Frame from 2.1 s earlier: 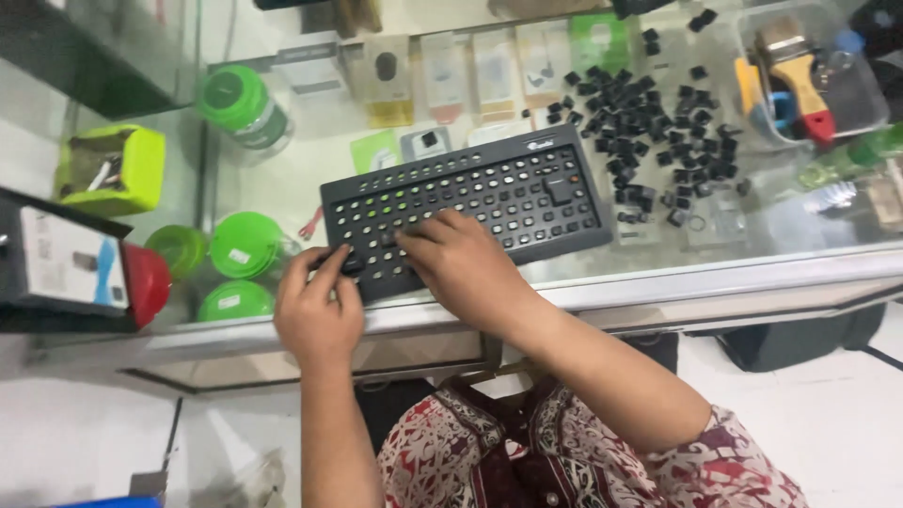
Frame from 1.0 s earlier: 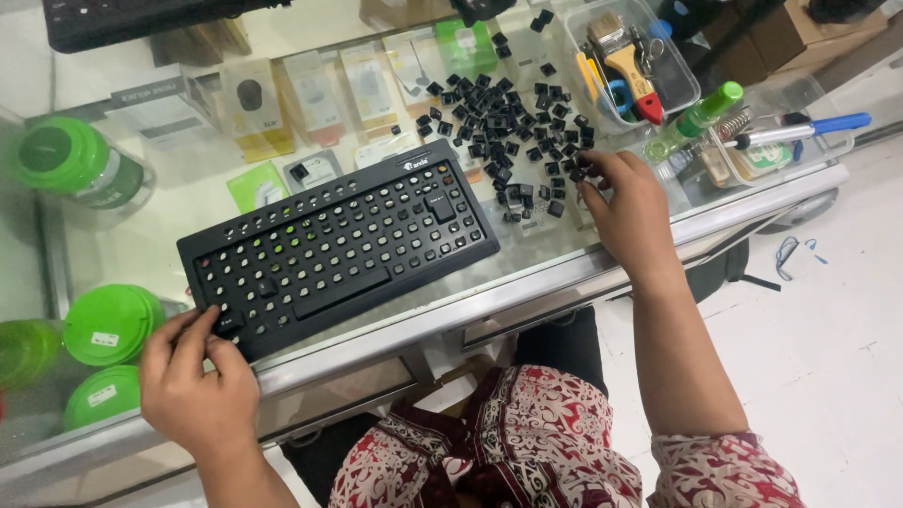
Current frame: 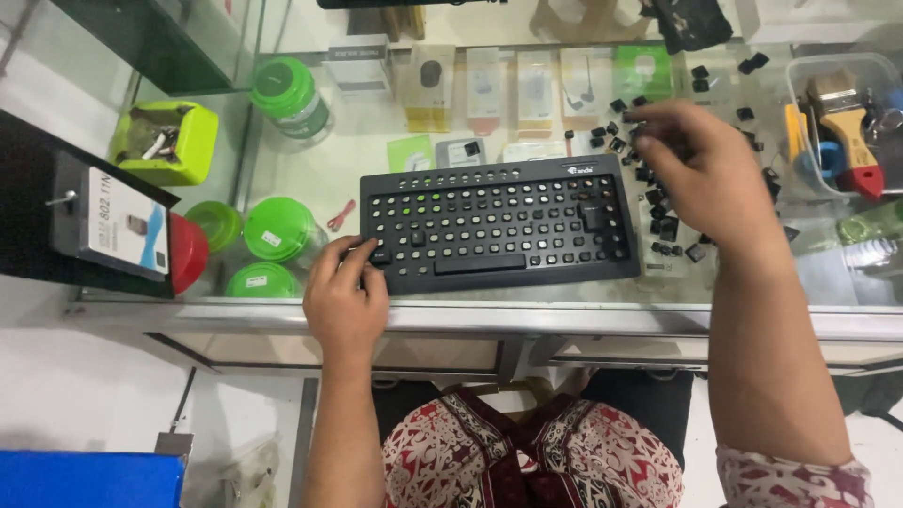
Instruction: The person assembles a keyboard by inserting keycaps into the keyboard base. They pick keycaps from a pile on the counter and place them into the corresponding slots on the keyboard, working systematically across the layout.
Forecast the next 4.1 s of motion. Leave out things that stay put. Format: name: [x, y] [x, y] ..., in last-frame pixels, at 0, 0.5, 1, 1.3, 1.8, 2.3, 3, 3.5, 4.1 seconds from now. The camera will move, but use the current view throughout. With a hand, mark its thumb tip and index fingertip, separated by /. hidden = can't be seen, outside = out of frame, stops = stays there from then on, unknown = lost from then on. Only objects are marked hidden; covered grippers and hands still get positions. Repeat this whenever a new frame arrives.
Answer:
small black keycap: [635, 130] [486, 161] [488, 150] [490, 156] [482, 170] stops
left hand: [362, 266]/[374, 243] [359, 256]/[373, 236] [356, 255]/[371, 234] [356, 256]/[371, 233] [360, 238]/[356, 207] [371, 237]/[376, 214] stops
right hand: [642, 143]/[629, 118] [487, 170]/[481, 151] [499, 164]/[488, 142] [503, 167]/[491, 146] [487, 176]/[485, 161] stops

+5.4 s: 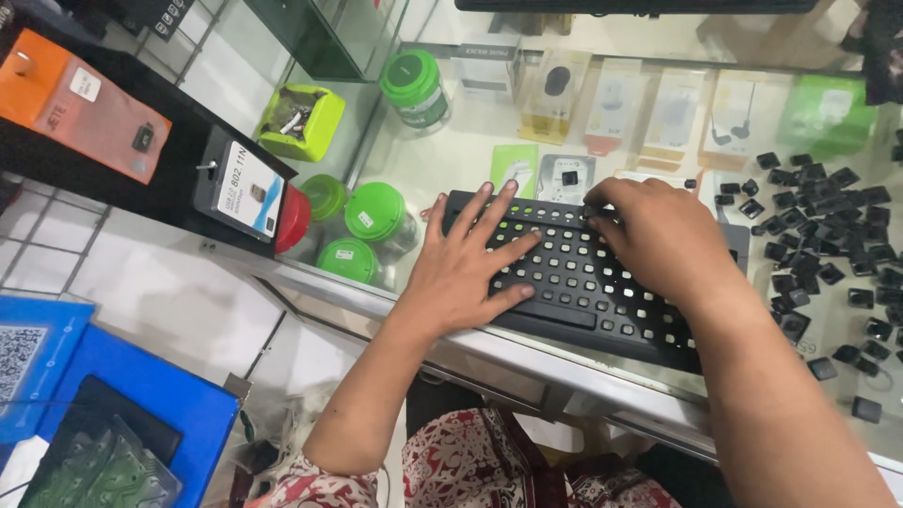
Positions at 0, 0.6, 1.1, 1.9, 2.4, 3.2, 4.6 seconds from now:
small black keycap: [591, 213] [546, 237] [551, 235] [551, 234] [555, 234] [553, 229] [544, 227]
left hand: [537, 291]/[541, 237] [512, 257]/[523, 199] [506, 262]/[541, 235] [498, 251]/[536, 222] [506, 256]/[542, 233] [539, 234]/[551, 215] [537, 235]/[546, 223]
right hand: [607, 227]/[598, 205] [549, 245]/[544, 229] [554, 240]/[549, 225] [557, 239]/[554, 224] [553, 239]/[553, 223] [562, 235]/[559, 218] [562, 232]/[551, 230]

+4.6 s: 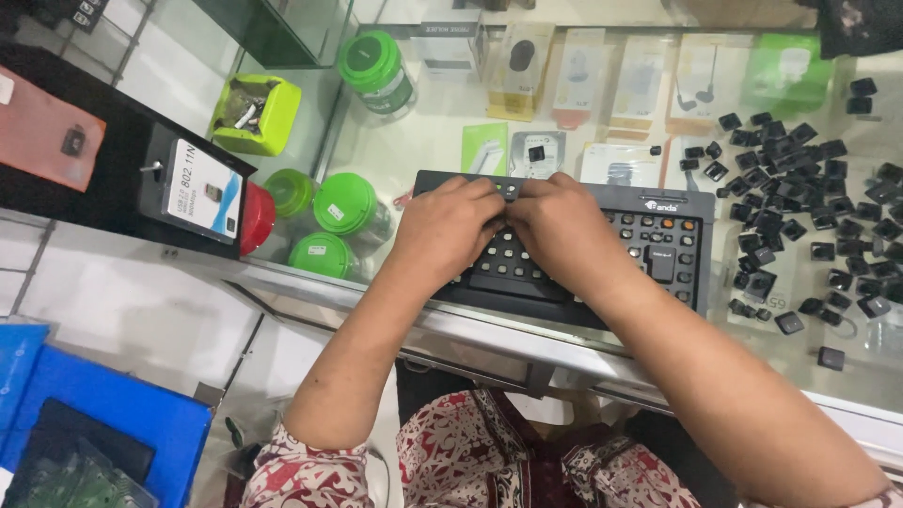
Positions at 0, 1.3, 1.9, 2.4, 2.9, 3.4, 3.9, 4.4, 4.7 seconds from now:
small black keycap: [504, 216] [523, 195] stops
medium-wide black keycap: hidden [849, 172] [873, 174] [753, 158] [479, 190] [467, 200] [459, 198] stops
left hand: [495, 225]/[503, 213] [445, 189]/[455, 183] [444, 188]/[453, 182] [399, 176]/[406, 156] [413, 176]/[427, 166] [423, 178]/[438, 169] [426, 179]/[440, 170] [423, 181]/[439, 169] [440, 200]/[449, 182]
right hand: [519, 221]/[508, 220] [848, 205]/[842, 176] [882, 202]/[876, 158] [758, 185]/[735, 140] [484, 197]/[462, 184] [475, 204]/[460, 191] stops

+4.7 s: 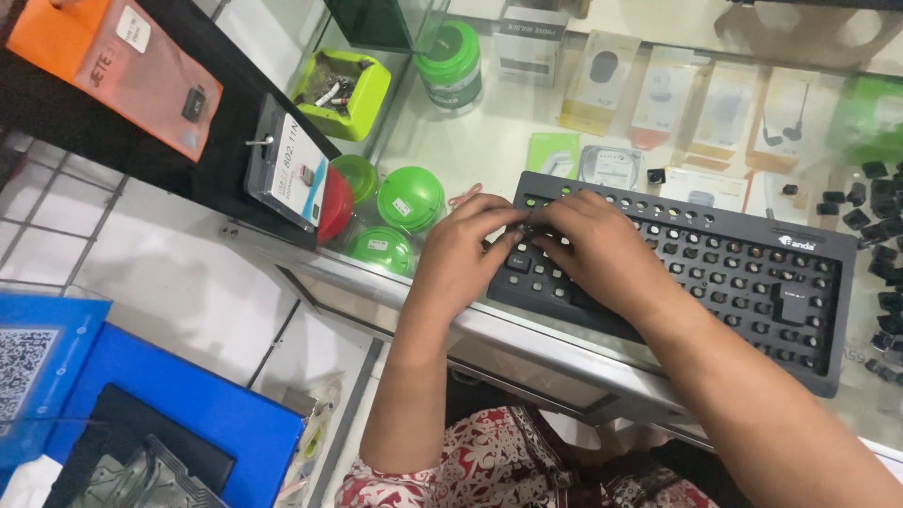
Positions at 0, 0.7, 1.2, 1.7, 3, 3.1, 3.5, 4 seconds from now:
medium-wide black keycap: [525, 229] [525, 234] [528, 232] [543, 225] stops
long black keycap: hidden hidden hidden hidden outside outside [900, 265] [781, 302]
left hand: [517, 232]/[531, 214] [515, 239]/[529, 224] [513, 236]/[529, 218] [482, 198]/[496, 191] stops
right hand: [545, 240]/[535, 224] [542, 239]/[537, 228] [541, 237]/[536, 225] [621, 239]/[612, 199] outside outside outside/[889, 246] [797, 316]/[788, 286]

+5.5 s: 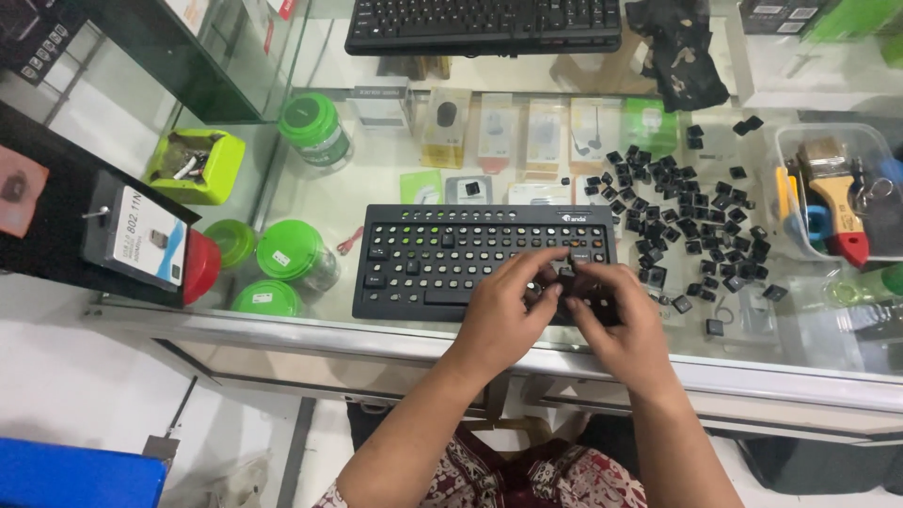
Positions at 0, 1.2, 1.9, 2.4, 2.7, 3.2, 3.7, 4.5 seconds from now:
long black keycap: [563, 278] [564, 288] [631, 311] [611, 313] [643, 312] [649, 327] stops
left hand: [554, 287]/[564, 252] [548, 296]/[555, 269] [410, 292]/[418, 271] [403, 295]/[405, 275] [401, 293]/[404, 274] stops
right hand: [573, 299]/[579, 265] [574, 297]/[583, 277] [635, 313]/[647, 295] [617, 312]/[620, 292] [647, 321]/[656, 298] [679, 348]/[690, 316] [771, 294]/[770, 274] [663, 339]/[672, 310]

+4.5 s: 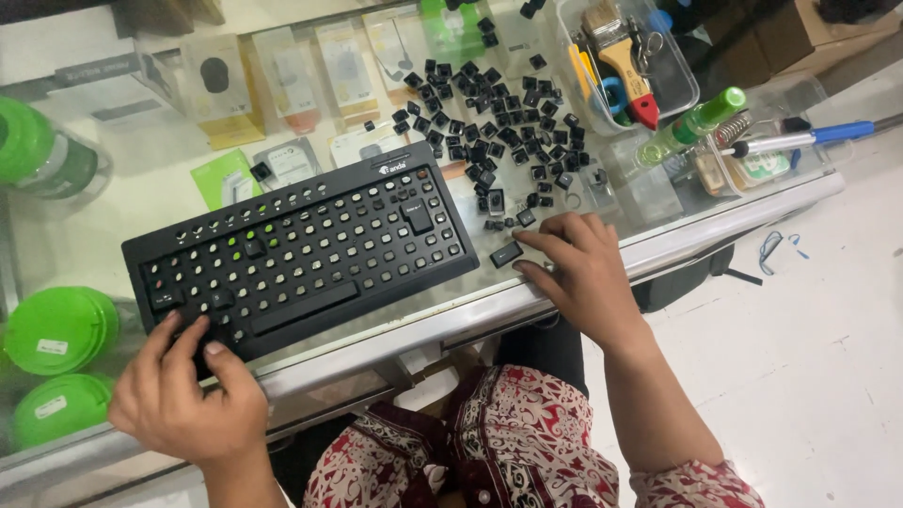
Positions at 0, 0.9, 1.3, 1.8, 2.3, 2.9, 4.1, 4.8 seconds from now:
small black keycap: hidden [559, 227] [524, 210] stops
small black keycap: hidden hidden hidden [540, 205] [547, 195] [320, 161] [312, 230] hidden
left hand: [200, 343]/[202, 324] [201, 338]/[208, 323] [203, 343]/[209, 324] [206, 343]/[204, 319] [205, 342]/[201, 319] [230, 342]/[199, 316] [286, 292]/[259, 258] [285, 288]/[263, 256]
right hand: [518, 267]/[517, 234] [546, 240]/[570, 226] [546, 233]/[555, 211] [542, 216]/[542, 199] [546, 205]/[547, 186] [333, 173]/[311, 154] [324, 237]/[309, 224] [520, 307]/[498, 324]

